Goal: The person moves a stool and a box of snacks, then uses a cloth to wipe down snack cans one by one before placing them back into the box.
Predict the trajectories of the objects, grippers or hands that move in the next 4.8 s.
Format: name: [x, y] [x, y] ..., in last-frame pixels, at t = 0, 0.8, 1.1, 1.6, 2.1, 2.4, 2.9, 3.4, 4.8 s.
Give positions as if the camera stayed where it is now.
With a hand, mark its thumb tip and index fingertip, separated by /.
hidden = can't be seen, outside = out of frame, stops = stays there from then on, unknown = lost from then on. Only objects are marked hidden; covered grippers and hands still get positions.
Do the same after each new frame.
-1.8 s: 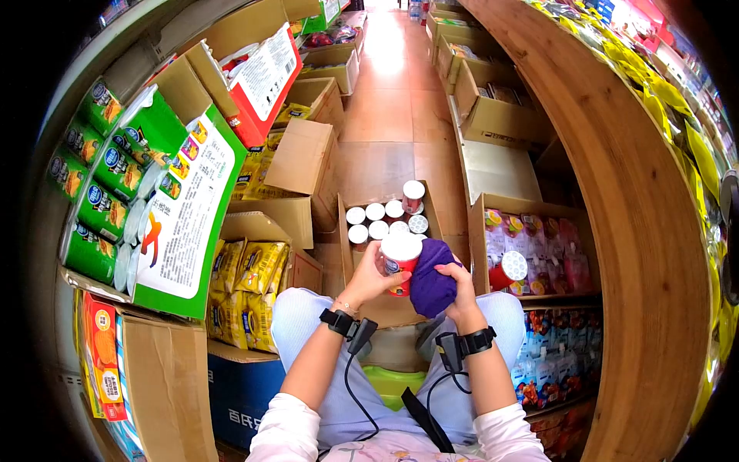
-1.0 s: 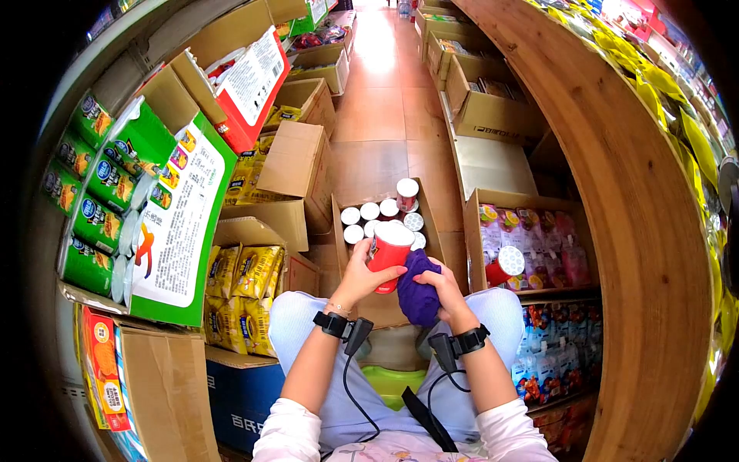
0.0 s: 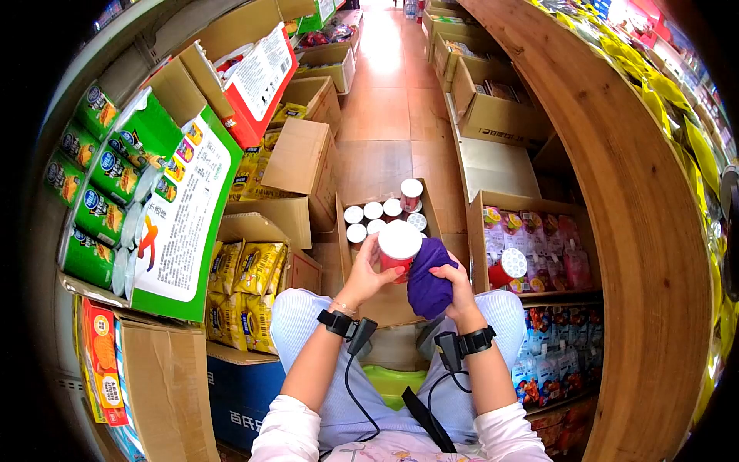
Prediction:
red snack can with white lid: [397, 251] [399, 256] [401, 261] [397, 260] [395, 259] [404, 265] [400, 261] [388, 253] [392, 256]
purple cloth: [430, 277] [423, 289] [431, 283] [427, 281] [422, 293] [425, 291] [433, 276] [422, 287] [424, 288]
left hand: [405, 270]/[388, 232] [407, 276]/[392, 241] [407, 275]/[399, 247] [399, 267]/[395, 239] [388, 254]/[393, 235] [397, 259]/[398, 242] [413, 280]/[397, 243] [399, 268]/[383, 232] [406, 275]/[387, 235]
right hand: [436, 270]/[428, 253] [422, 281]/[417, 266] [435, 272]/[430, 257] [430, 276]/[423, 260] [417, 285]/[414, 268] [422, 279]/[422, 263] [435, 269]/[434, 251] [419, 285]/[415, 264] [422, 281]/[416, 266]

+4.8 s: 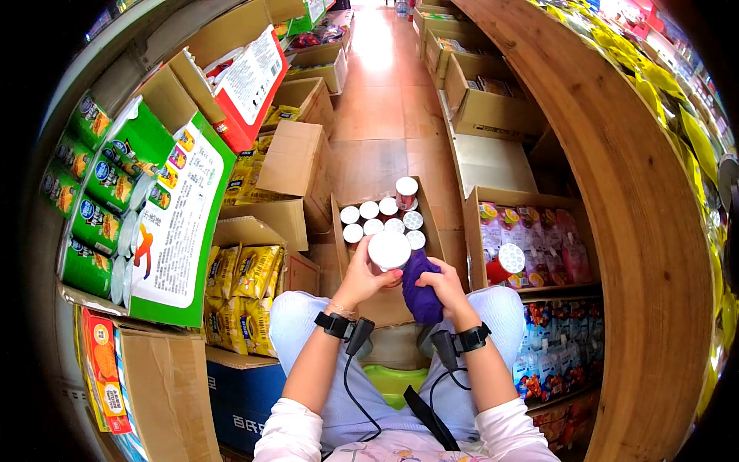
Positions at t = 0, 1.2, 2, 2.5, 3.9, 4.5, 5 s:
left hand: [403, 274]/[382, 234] [404, 270]/[376, 235] [385, 251]/[382, 236] [402, 267]/[384, 237] stops

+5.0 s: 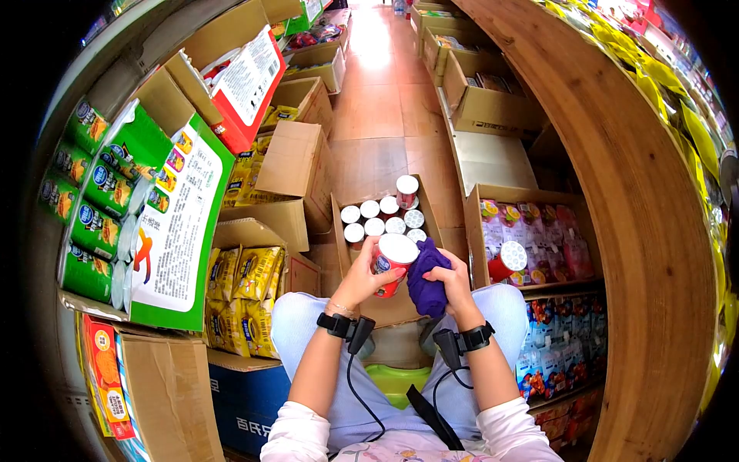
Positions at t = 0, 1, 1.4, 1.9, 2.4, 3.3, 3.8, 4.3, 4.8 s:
red snack can with white lid: [393, 263] [388, 261] [394, 261] [387, 257] [382, 245] [386, 247] [379, 242] stops
purple cloth: [427, 278] [423, 285] [429, 275] [428, 280] [424, 283] [430, 278] [421, 289] [425, 281] [419, 301]
left hand: [403, 271]/[391, 240] [399, 262]/[389, 242] [403, 273]/[391, 239] [381, 263]/[378, 232] [369, 247]/[369, 227] [381, 252]/[368, 227] [377, 248]/[359, 224] [373, 246]/[366, 227] [395, 257]/[366, 227]
right hand: [429, 275]/[423, 256] [423, 283]/[416, 260] [433, 274]/[426, 256] [430, 277]/[420, 257] [425, 279]/[416, 259] [435, 273]/[427, 259] [427, 285]/[411, 265] [428, 279]/[416, 259] [414, 296]/[407, 288]

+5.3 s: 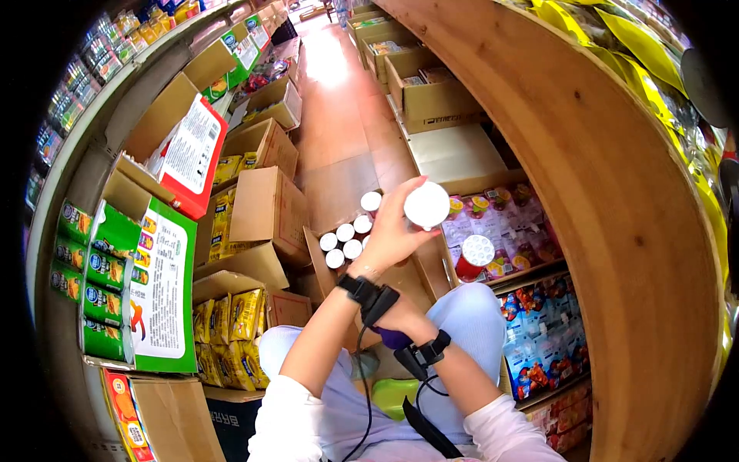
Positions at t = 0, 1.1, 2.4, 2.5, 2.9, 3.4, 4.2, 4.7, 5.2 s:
red snack can with white lid: [424, 209] [456, 231] stops
purple cloth: [394, 337] [374, 319] [376, 292] [375, 292] [381, 285] [382, 319] [390, 288] [373, 296] [385, 291]
red snack can with white lid: hidden hidden [373, 273] [375, 273] [363, 272] [352, 301] [353, 278] [338, 287] [341, 283]
left hand: [434, 232]/[421, 181] [428, 220]/[418, 188] [379, 282]/[364, 268] [381, 281]/[363, 267] [369, 280]/[347, 260] [333, 274]/[342, 272] [367, 303]/[341, 252] [344, 300]/[345, 266] [345, 297]/[344, 264]
right hand: [367, 311]/[370, 305] [373, 322]/[368, 308] [376, 312]/[374, 293] [375, 309]/[373, 291] [380, 294]/[383, 273] [376, 310]/[371, 293] [391, 281]/[389, 263] [372, 300]/[370, 278] [382, 290]/[386, 272]

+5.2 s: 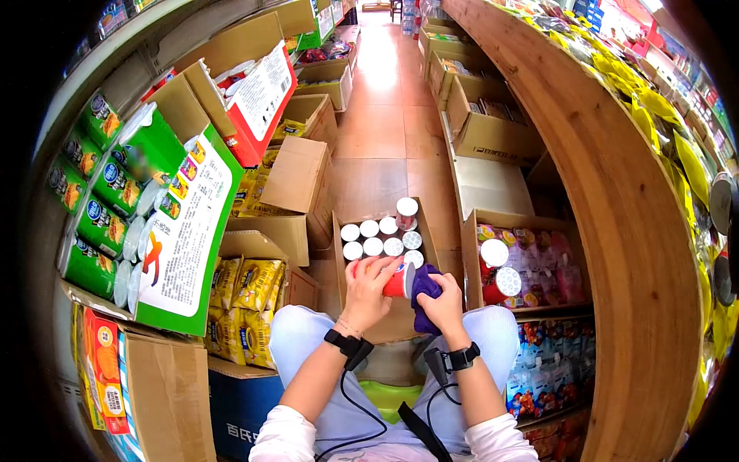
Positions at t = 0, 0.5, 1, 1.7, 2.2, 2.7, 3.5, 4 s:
purple cloth: [425, 296] [415, 300] [427, 286] [416, 312] [430, 293] [432, 291] [431, 287] [422, 287]
red snack can with white lid: [389, 278] [380, 275] [390, 282] [395, 271] [402, 275] [404, 279] [400, 289] [389, 284]
left hand: [386, 292]/[400, 260] [381, 288]/[393, 258] [387, 290]/[410, 273] [393, 290]/[394, 251] [407, 297]/[393, 257] [416, 302]/[393, 260] [406, 288]/[401, 268] [396, 278]/[382, 255]
right hand: [423, 294]/[429, 278] [413, 304]/[414, 286] [426, 295]/[428, 276] [414, 304]/[416, 288] [430, 292]/[435, 273] [430, 290]/[436, 268] [427, 293]/[432, 270] [417, 301]/[423, 276]

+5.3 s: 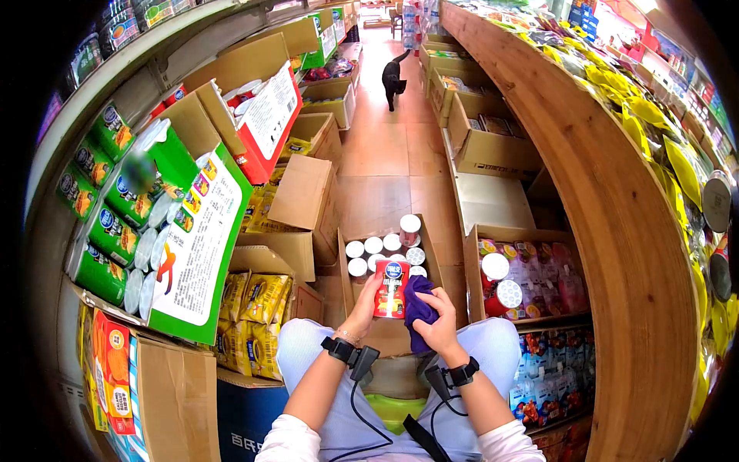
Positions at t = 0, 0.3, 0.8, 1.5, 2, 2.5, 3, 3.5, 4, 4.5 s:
purple cloth: [419, 307] [436, 303] [421, 304] [439, 314] [424, 309] [430, 305] [412, 310] [433, 303] [417, 310] [417, 309]
red snack can with white lid: [390, 289] [406, 303] [391, 296] [413, 296] [392, 301] [401, 311] [388, 309] [402, 311] [390, 306] [390, 305]
left hand: [383, 277]/[391, 273] [407, 295]/[406, 284] [390, 281]/[395, 281] [424, 295]/[409, 276] [398, 301]/[393, 288] [402, 302]/[394, 288] [393, 299]/[386, 292] [398, 304]/[394, 286] [387, 295]/[387, 288] [387, 297]/[384, 288]
right hand: [417, 319]/[418, 294] [433, 306]/[439, 283] [418, 317]/[418, 292] [437, 319]/[441, 298] [422, 318]/[424, 296] [429, 311]/[434, 292] [414, 327]/[412, 307] [429, 311]/[434, 294] [418, 326]/[416, 305] [417, 325]/[416, 303]

